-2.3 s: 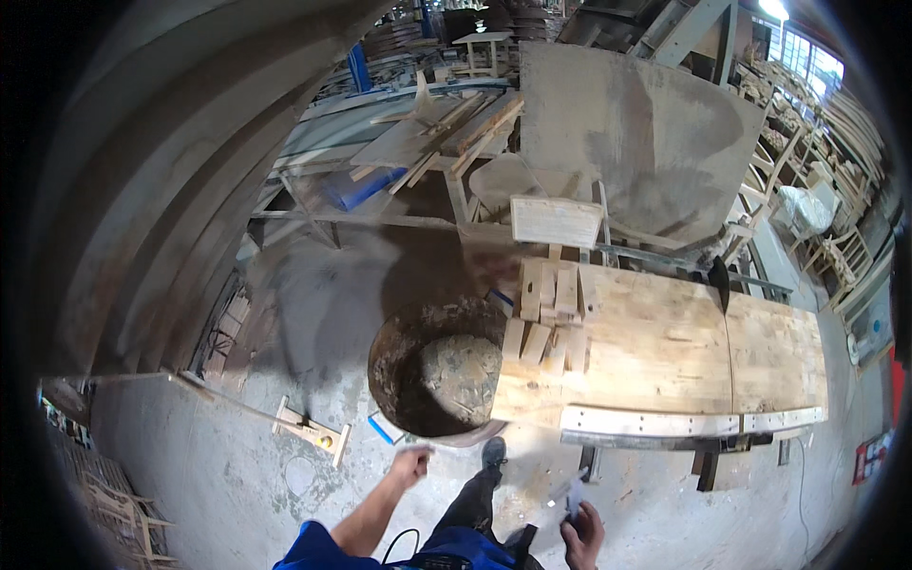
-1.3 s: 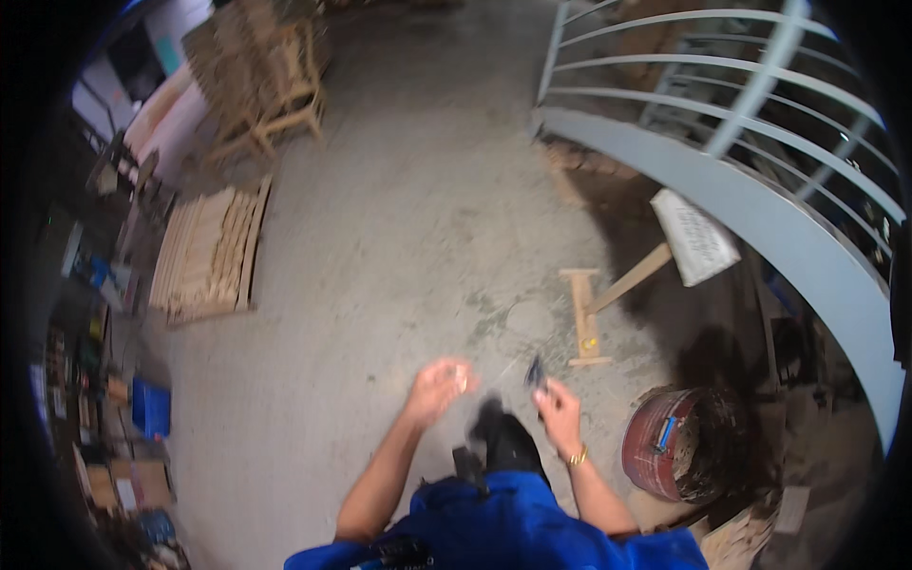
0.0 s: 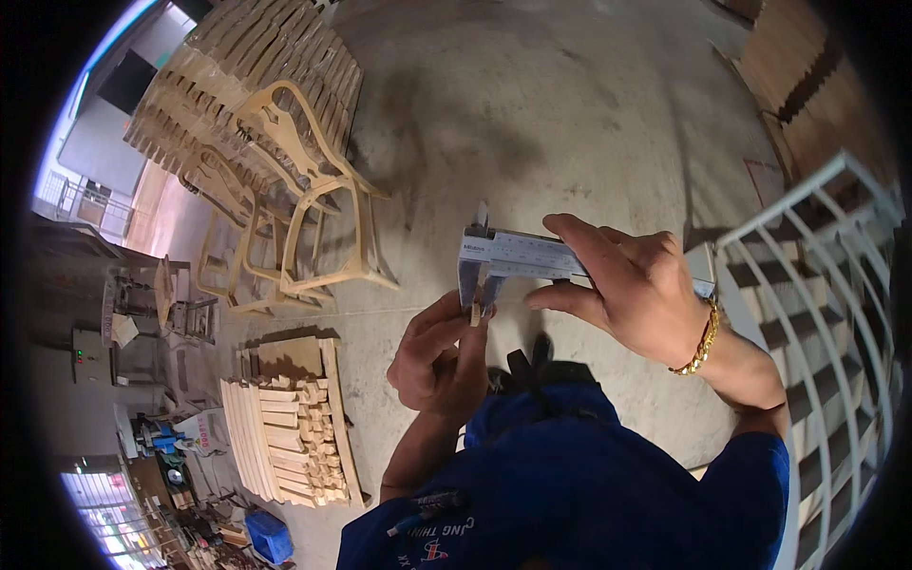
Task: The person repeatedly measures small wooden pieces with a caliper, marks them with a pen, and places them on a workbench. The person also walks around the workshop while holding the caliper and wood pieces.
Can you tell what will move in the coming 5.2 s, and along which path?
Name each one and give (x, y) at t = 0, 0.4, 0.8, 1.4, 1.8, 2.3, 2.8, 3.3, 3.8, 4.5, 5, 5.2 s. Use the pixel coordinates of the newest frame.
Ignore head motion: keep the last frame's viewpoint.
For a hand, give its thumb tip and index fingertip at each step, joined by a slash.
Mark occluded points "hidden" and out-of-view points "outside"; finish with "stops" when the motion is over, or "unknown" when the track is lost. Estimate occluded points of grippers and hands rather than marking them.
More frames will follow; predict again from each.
metal vernier caliper: (549, 258) (486, 8) outside outside outside outside outside outside outside outside outside outside
small wooden piece: (477, 305) (455, 33) outside outside outside outside outside outside outside outside outside outside
left hand: (469, 313)/(450, 319) (458, 39)/(446, 28) outside outside outside outside outside outside outside outside outside outside
right hand: (551, 311)/(566, 226) (490, 23)/outside outside outside outside outside outside outside outside outside outside outside

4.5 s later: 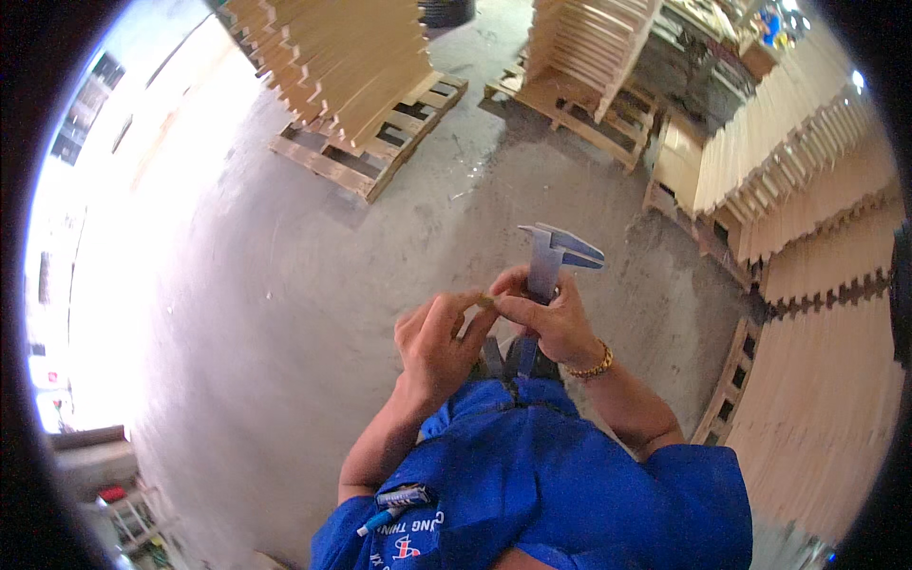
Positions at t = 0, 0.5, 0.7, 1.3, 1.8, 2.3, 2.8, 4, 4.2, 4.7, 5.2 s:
metal vernier caliper: (542, 282) (497, 36) (479, 7) outside (408, 9) (466, 99) (437, 520) outside outside hidden hidden
small wooden piece: (487, 299) (468, 41) (463, 7) outside outside (522, 91) (518, 463) outside outside hidden hidden
left hand: (488, 310)/(474, 297) (465, 46)/(463, 42) (461, 11)/(461, 11) outside outside (522, 90)/(538, 90) (508, 457)/(525, 467) outside outside outside unknown
right hand: (500, 304)/(500, 299) (474, 40)/(477, 39) (471, 6)/(472, 3) outside (420, 8)/(410, 14) (463, 89)/(441, 91) (420, 485)/(397, 545) outside unknown

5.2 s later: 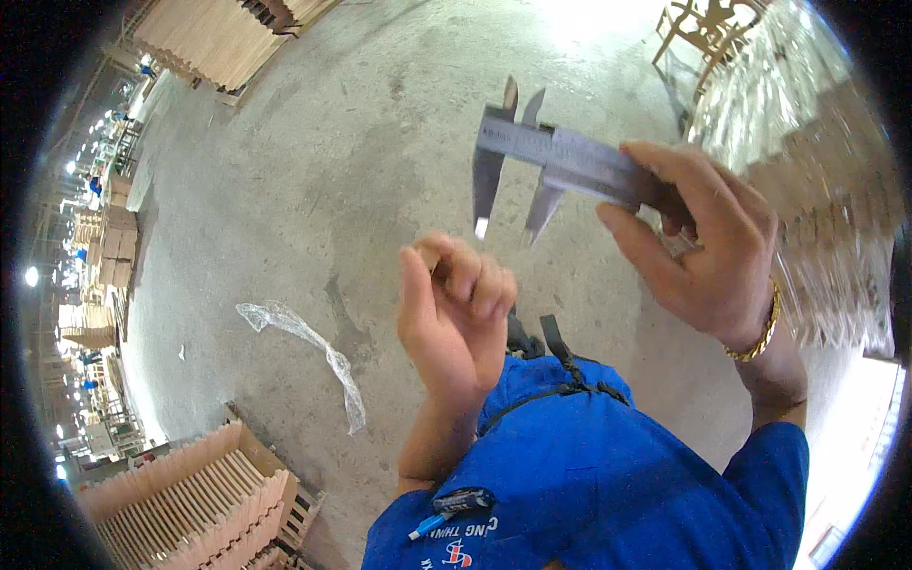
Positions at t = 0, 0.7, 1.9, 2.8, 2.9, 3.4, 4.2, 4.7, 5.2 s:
metal vernier caliper: (587, 167) outside outside outside outside outside outside outside outside
small wooden piece: (429, 256) outside outside outside outside outside outside outside hidden
left hand: (412, 253)/(454, 256) outside outside outside outside outside outside outside outside
right hand: (614, 207)/(627, 148) outside outside outside outside outside outside outside outside

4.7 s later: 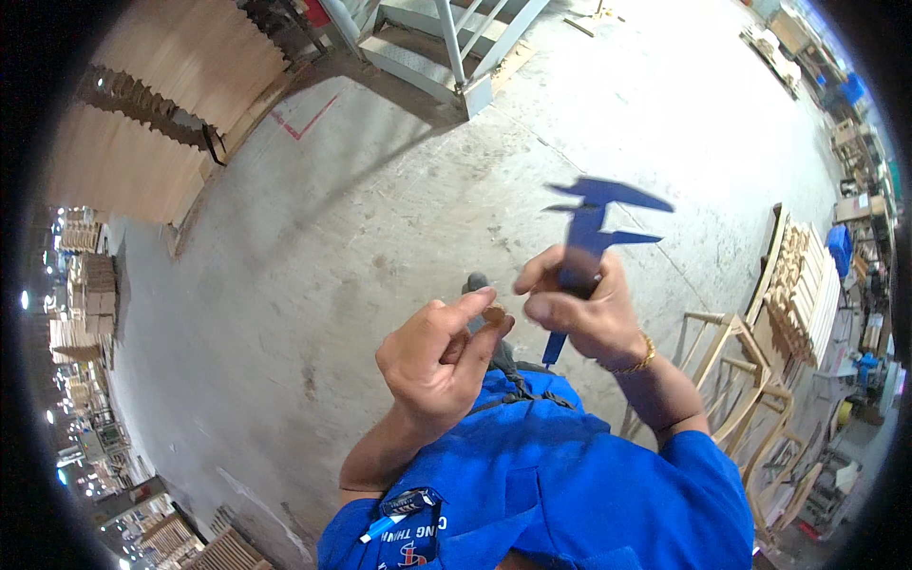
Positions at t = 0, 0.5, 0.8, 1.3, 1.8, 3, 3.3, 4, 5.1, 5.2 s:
metal vernier caliper: (583, 249) (674, 108) (725, 73) (728, 14) outside outside outside hidden hidden hidden
left hand: (499, 316)/(487, 286) (643, 96)/(643, 104) (710, 59)/(702, 60) (718, 10)/(715, 14) outside outside outside outside outside outside
right hand: (521, 308)/(524, 285) (651, 101)/(647, 107) (710, 62)/(709, 68) (721, 11)/(720, 14) outside outside outside outside outside outside

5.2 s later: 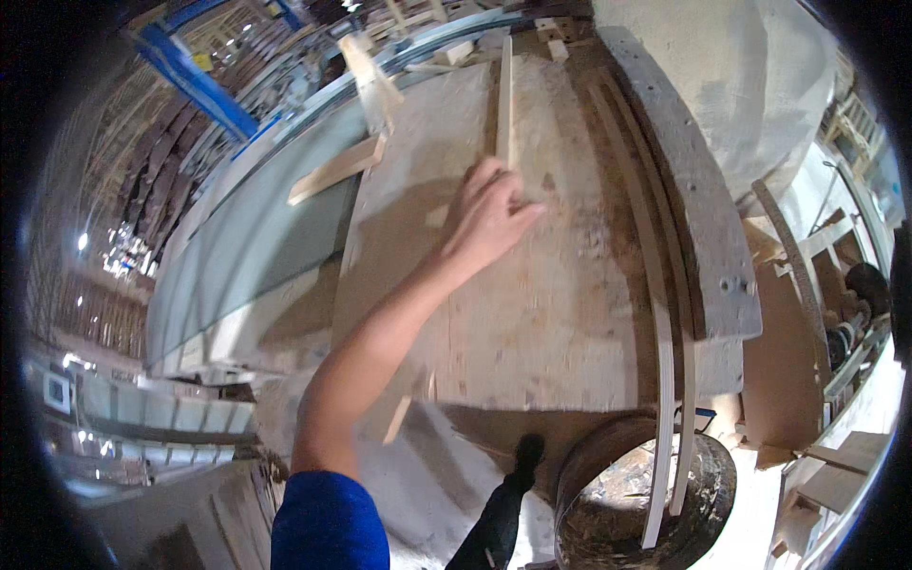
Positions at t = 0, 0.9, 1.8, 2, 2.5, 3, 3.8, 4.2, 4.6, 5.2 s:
metal vernier caliper: hidden (605, 562) outside outside outside outside hidden hidden hidden hidden
thin wooden stick: (483, 432) (483, 432) (483, 432) (483, 432) (479, 429) (597, 547) hidden (855, 475) hidden (856, 475)
short pale wooden slat: (506, 103) (516, 170) hidden hidden hidden hidden hidden hidden hidden hidden
left hand: (535, 206)/(522, 187) (323, 345)/(327, 344) (439, 437)/(443, 438) (487, 460)/(483, 463) (498, 425)/(490, 424) (594, 562)/(596, 548) unknown
right hand: outside (595, 565)/outside outside outside outside outside unknown

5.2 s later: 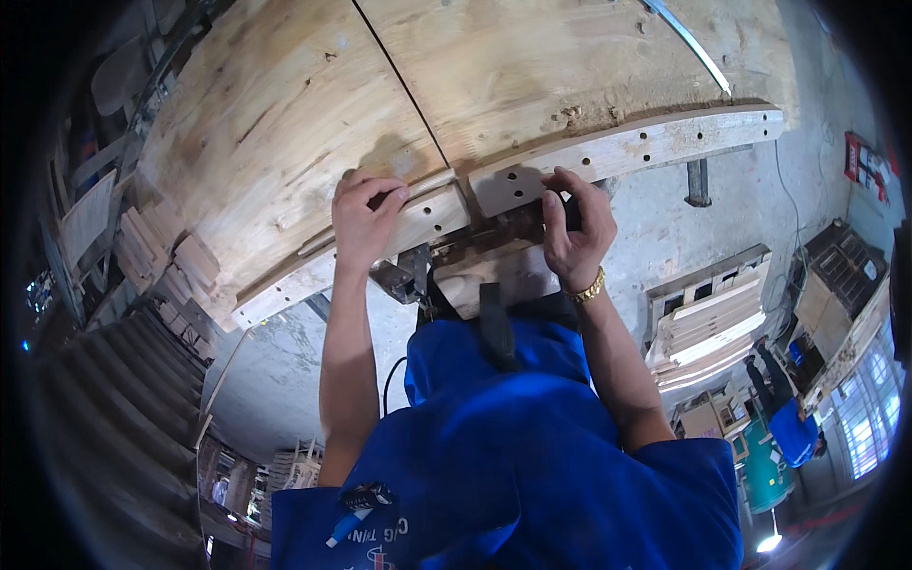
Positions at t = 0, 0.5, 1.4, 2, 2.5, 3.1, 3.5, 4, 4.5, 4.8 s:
left hand: (402, 191)/(400, 186) (397, 187)/(395, 182) (397, 186)/(394, 179) (398, 187)/(395, 180) (434, 222)/(404, 171) (436, 215)/(409, 174) stops
right hand: (550, 193)/(560, 171) (548, 190)/(555, 170) (549, 190)/(555, 173) (549, 189)/(556, 172) (558, 177)/(565, 157) (609, 170)/(598, 167) (609, 188)/(602, 179) (573, 241)/(572, 228) (577, 242)/(578, 228) (578, 247)/(579, 234)

